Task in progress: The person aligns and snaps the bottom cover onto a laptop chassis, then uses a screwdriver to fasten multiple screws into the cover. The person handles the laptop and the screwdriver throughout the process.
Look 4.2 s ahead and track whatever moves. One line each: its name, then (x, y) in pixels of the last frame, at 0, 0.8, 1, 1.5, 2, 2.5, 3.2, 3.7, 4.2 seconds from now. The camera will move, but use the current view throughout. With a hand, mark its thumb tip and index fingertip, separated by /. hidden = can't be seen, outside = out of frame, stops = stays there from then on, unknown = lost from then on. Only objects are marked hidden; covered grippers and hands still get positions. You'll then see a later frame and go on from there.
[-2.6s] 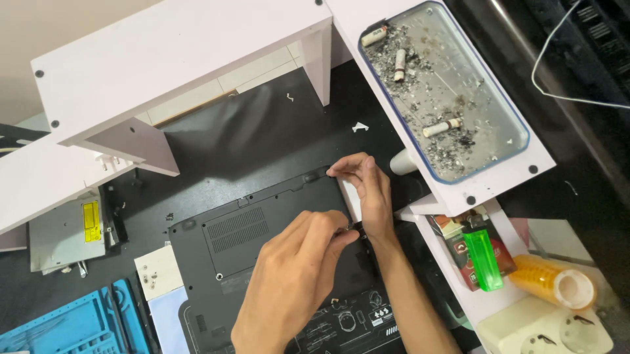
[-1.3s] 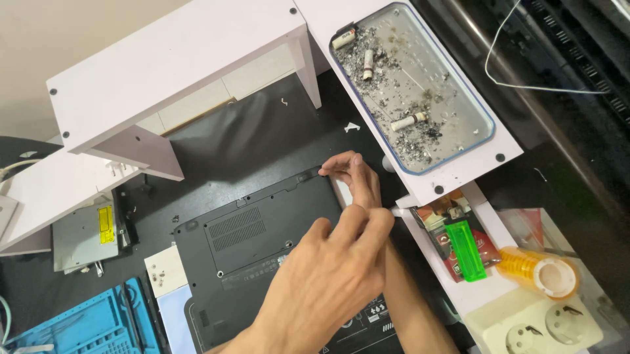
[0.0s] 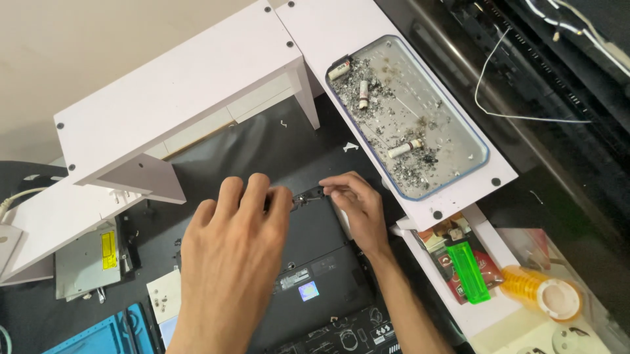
black-handled precision screwdriver: (291, 204) (286, 195) (283, 192) (298, 192) (312, 190) hidden hidden (264, 201) (240, 229)
left hand: (263, 227)/(267, 204) (256, 215)/(264, 194) (262, 213)/(267, 196) (276, 206)/(282, 192) (286, 212)/(295, 192) (308, 202)/(308, 195) (313, 204)/(310, 190) (257, 202)/(241, 205) (223, 232)/(221, 235)
right hand: (334, 191)/(323, 185) (320, 197)/(320, 193) (317, 199)/(317, 187) (331, 202)/(326, 176) (326, 202)/(322, 178) (323, 206)/(329, 184) (324, 205)/(328, 186) (322, 206)/(318, 188) (314, 211)/(313, 203)

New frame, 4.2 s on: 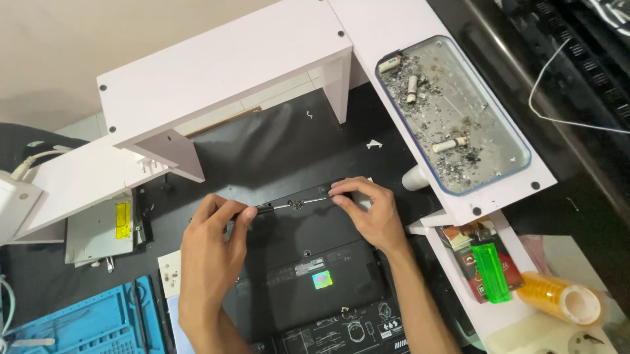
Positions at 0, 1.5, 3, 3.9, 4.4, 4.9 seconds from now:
black-handled precision screwdriver: (266, 208) (277, 227) (276, 232) (284, 233) (281, 229) (286, 228)
left hand: (250, 209)/(246, 213) (266, 221)/(258, 231) (268, 223)/(255, 248) (278, 229)/(261, 247) (273, 224)/(259, 241) (279, 227)/(263, 240)
right hand: (335, 199)/(334, 192) (315, 226)/(312, 214) (317, 223)/(318, 216) (324, 215)/(325, 213) (323, 230)/(320, 219) (322, 225)/(323, 219)

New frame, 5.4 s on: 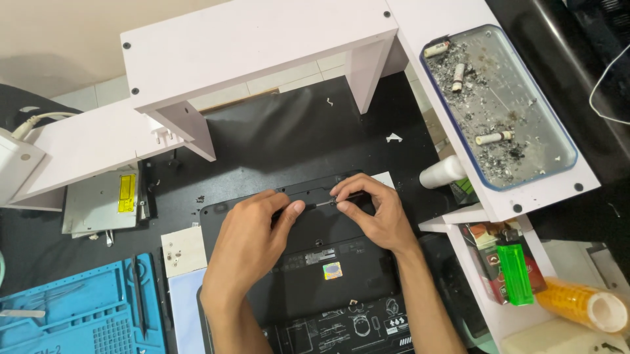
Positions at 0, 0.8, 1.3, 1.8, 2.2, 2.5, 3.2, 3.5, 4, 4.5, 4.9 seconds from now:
black-handled precision screwdriver: (306, 206) (304, 205) (306, 205) (308, 205) (307, 207) (309, 207) (285, 202) (295, 201) (293, 202) (294, 202) (304, 208)
left hand: (301, 205)/(281, 220) (297, 203)/(280, 219) (301, 202)/(282, 216) (303, 202)/(286, 215) (304, 203)/(288, 217) (305, 204)/(286, 221) (277, 207)/(269, 208) (285, 205)/(276, 206) (285, 207)/(274, 206) (282, 202)/(272, 208) (296, 203)/(279, 218)
right hand: (339, 206)/(341, 201) (338, 208)/(342, 200) (340, 204)/(343, 199) (340, 205)/(339, 195) (336, 213)/(338, 201) (337, 212)/(338, 202) (372, 177)/(368, 180) (373, 177)/(367, 180) (370, 179)/(367, 179) (370, 178)/(369, 177) (348, 194)/(349, 192)

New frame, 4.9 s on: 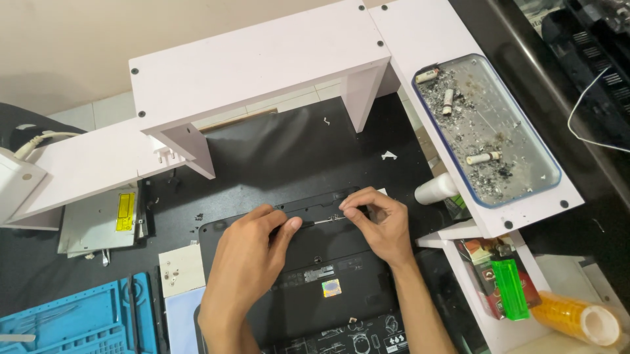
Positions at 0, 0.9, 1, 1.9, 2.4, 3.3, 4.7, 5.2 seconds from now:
left hand: (296, 221)/(279, 235) (296, 217)/(282, 239) (297, 219)/(282, 239) (298, 216)/(285, 238) (298, 216)/(287, 239) (315, 231)/(290, 246) (290, 224)/(280, 228) (284, 226)/(275, 228)
right hand: (346, 210)/(347, 209) (342, 219)/(337, 211) (342, 218)/(337, 211) (339, 226)/(339, 213) (338, 226)/(338, 213) (341, 222)/(341, 213) (382, 188)/(368, 194) (366, 194)/(366, 192)

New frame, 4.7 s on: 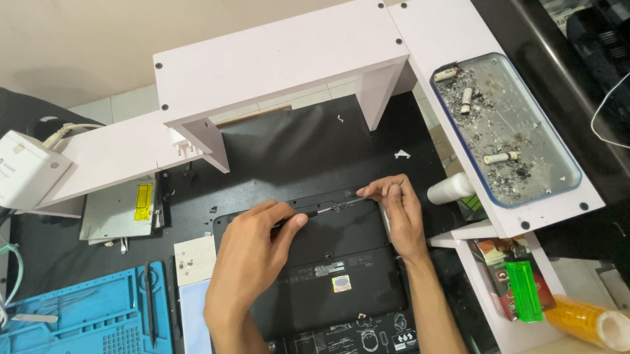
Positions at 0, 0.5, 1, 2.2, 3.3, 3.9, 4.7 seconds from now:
black-handled precision screwdriver: (309, 214) (306, 215) (308, 218) (386, 236) hidden hidden hidden
left hand: (303, 218)/(292, 221) (298, 219)/(288, 221) (301, 220)/(292, 219) (391, 227)/(383, 212) (417, 247)/(426, 209) (400, 250)/(404, 227) (388, 265)/(412, 224)
right hand: (394, 185)/(379, 191) (377, 191)/(377, 189) (375, 194)/(376, 192) (410, 179)/(390, 185) (409, 174)/(390, 179) stops

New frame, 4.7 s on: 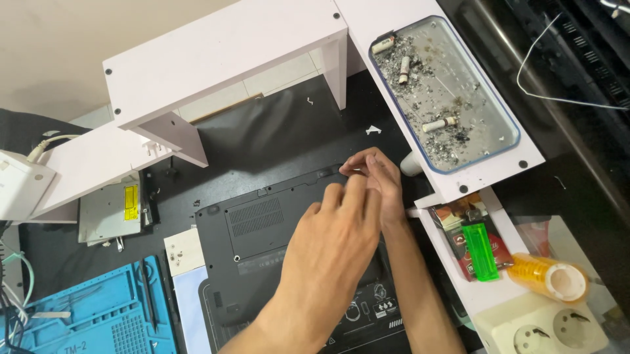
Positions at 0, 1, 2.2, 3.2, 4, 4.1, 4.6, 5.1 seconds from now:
black-handled precision screwdriver: hidden hidden (249, 211) (167, 258) (177, 312) (169, 318) (168, 291) (168, 291)
left hand: (343, 246)/(361, 204) (330, 221)/(329, 206) (248, 204)/(237, 213) (180, 270)/(186, 275) (191, 319)/(184, 323) (191, 313)/(184, 310) (215, 284)/(189, 274) (194, 288)/(184, 274)
right hand: (373, 156)/(357, 163) (373, 157)/(357, 162) (335, 187)/(334, 182) (332, 190)/(326, 170) (336, 199)/(349, 177) (336, 210)/(351, 188) (338, 237)/(365, 202) (349, 229)/(356, 199)

